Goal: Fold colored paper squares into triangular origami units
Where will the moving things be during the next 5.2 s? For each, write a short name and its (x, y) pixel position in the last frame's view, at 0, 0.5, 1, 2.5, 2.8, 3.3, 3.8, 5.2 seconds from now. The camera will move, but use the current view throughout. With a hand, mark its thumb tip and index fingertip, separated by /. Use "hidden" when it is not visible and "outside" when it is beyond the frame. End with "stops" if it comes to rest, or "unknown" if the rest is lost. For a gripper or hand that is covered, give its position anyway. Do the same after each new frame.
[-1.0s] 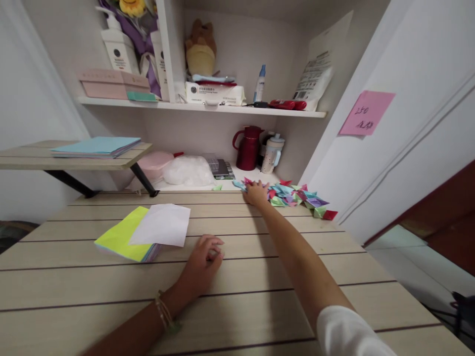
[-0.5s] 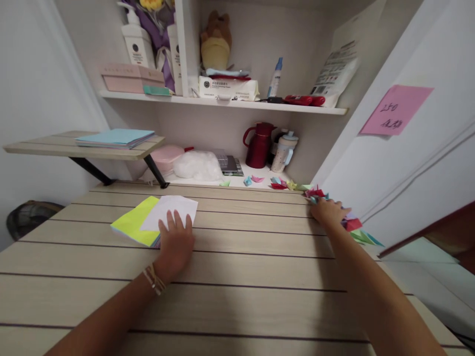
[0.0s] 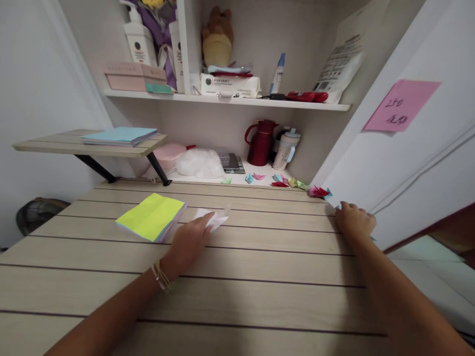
pink patterned paper square with white back: (212, 219) (228, 234) (225, 238) (228, 258) (225, 240) (229, 230) (227, 228) (234, 223)
left hand: (208, 227)/(212, 216) (221, 223)/(222, 215) (215, 223)/(216, 222) (220, 237)/(217, 217) (220, 233)/(221, 224) (222, 236)/(225, 238) (224, 237)/(225, 231) (226, 243)/(223, 222)
right hand: (341, 210)/(341, 208) (264, 211)/(261, 203) (250, 231)/(249, 231) (232, 245)/(231, 242) (241, 236)/(239, 227) (241, 234)/(241, 227) (238, 241)/(241, 223) (243, 234)/(250, 213)

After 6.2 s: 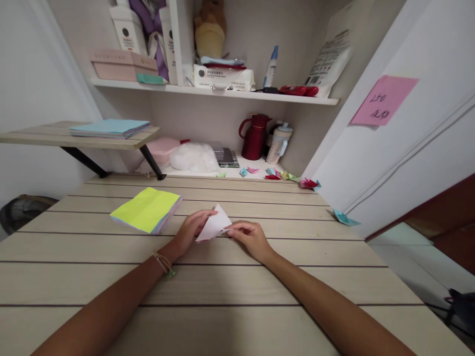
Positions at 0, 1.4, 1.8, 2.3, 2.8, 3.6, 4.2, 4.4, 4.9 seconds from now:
pink patterned paper square with white back: (215, 224) (220, 225) (227, 225) (230, 226) (240, 222) (222, 230) (224, 226) stops
left hand: (212, 218)/(217, 215) (226, 238)/(217, 210) (232, 239)/(225, 216) (226, 229)/(229, 213) (230, 239)/(237, 220) (217, 229)/(227, 217) (218, 230)/(219, 219) (218, 234)/(219, 219) (216, 221)/(216, 224)
right hand: (229, 234)/(227, 230) (233, 222)/(232, 216) (227, 227)/(228, 216) (233, 224)/(230, 212) (239, 226)/(234, 211) (230, 233)/(223, 215) (235, 234)/(232, 222) (237, 226)/(234, 221) (238, 223)/(235, 224)

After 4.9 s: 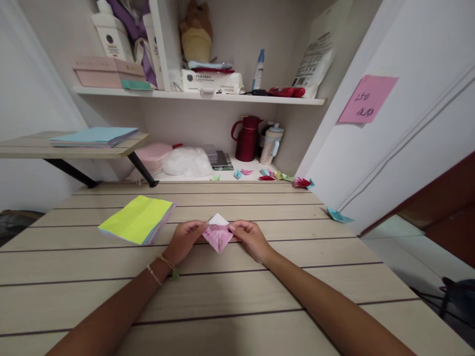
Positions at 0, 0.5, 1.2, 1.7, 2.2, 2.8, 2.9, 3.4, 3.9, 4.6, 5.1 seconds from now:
pink patterned paper square with white back: (217, 232) (217, 228) (218, 227) (218, 230) (222, 230) (224, 240) (226, 239) (221, 235) (225, 237) (220, 223) (220, 224)
left hand: (209, 228)/(211, 231) (208, 228)/(207, 222) (208, 226)/(210, 224) (209, 228)/(209, 226) (215, 244)/(213, 228) (217, 233)/(215, 232) (219, 236)/(216, 231) (214, 231)/(213, 224) (219, 239)/(219, 236) (223, 236)/(225, 233) (213, 233)/(214, 228)
right hand: (232, 229)/(229, 229) (230, 235)/(227, 226) (229, 235)/(228, 224) (231, 229)/(226, 228) (234, 227)/(231, 224) (222, 238)/(225, 234) (224, 235)/(227, 230) (227, 232)/(228, 218) (226, 235)/(228, 215) (228, 230)/(228, 231) (228, 237)/(228, 229)

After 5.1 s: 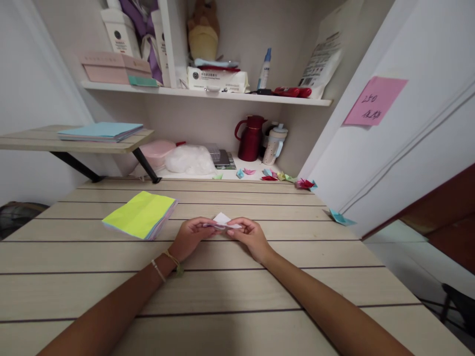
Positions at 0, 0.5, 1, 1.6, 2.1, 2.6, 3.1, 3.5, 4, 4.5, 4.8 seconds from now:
pink patterned paper square with white back: (222, 222) (220, 222) (220, 218) (220, 219) (219, 237) (221, 226) (223, 228) (225, 232) (221, 235) (220, 230) (221, 229)
left hand: (215, 231)/(215, 225) (216, 227)/(213, 226) (214, 228)/(210, 219) (213, 226)/(212, 225) (218, 233)/(219, 223) (216, 227)/(211, 226) (218, 231)/(213, 229) (219, 231)/(219, 235) (221, 235)/(219, 231) (216, 229)/(212, 220) (217, 235)/(215, 225)
right hand: (230, 234)/(229, 226) (232, 227)/(230, 226) (235, 227)/(232, 223) (232, 230)/(232, 228) (229, 235)/(228, 234) (231, 228)/(227, 217) (229, 232)/(225, 223) (231, 233)/(225, 232) (226, 241)/(219, 229) (225, 240)/(220, 225) (228, 232)/(222, 220)

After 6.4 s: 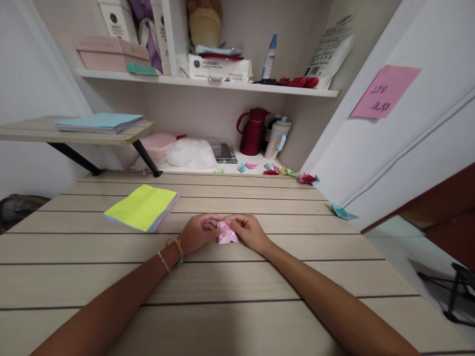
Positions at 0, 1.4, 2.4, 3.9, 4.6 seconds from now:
pink patterned paper square with white back: (226, 232) (225, 224) (224, 228) (227, 222) (221, 228)
left hand: (223, 232)/(224, 222) (222, 226)/(222, 223) (224, 228)/(223, 220) (225, 223)/(226, 223) (227, 235)/(225, 235)

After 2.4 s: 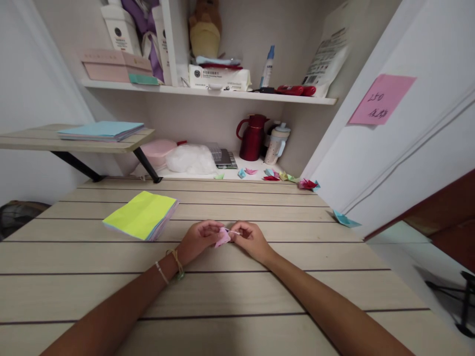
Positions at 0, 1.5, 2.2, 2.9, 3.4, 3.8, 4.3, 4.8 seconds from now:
pink patterned paper square with white back: (223, 236) (227, 231) (221, 236) (224, 234) (221, 236) (222, 235) (224, 233) (230, 228)
left hand: (224, 237)/(223, 228) (225, 231)/(226, 231) (227, 244)/(225, 243) (225, 240)/(228, 237) (222, 239)/(225, 230) (222, 234)/(224, 226) (223, 236)/(227, 224) (223, 235)/(223, 219)

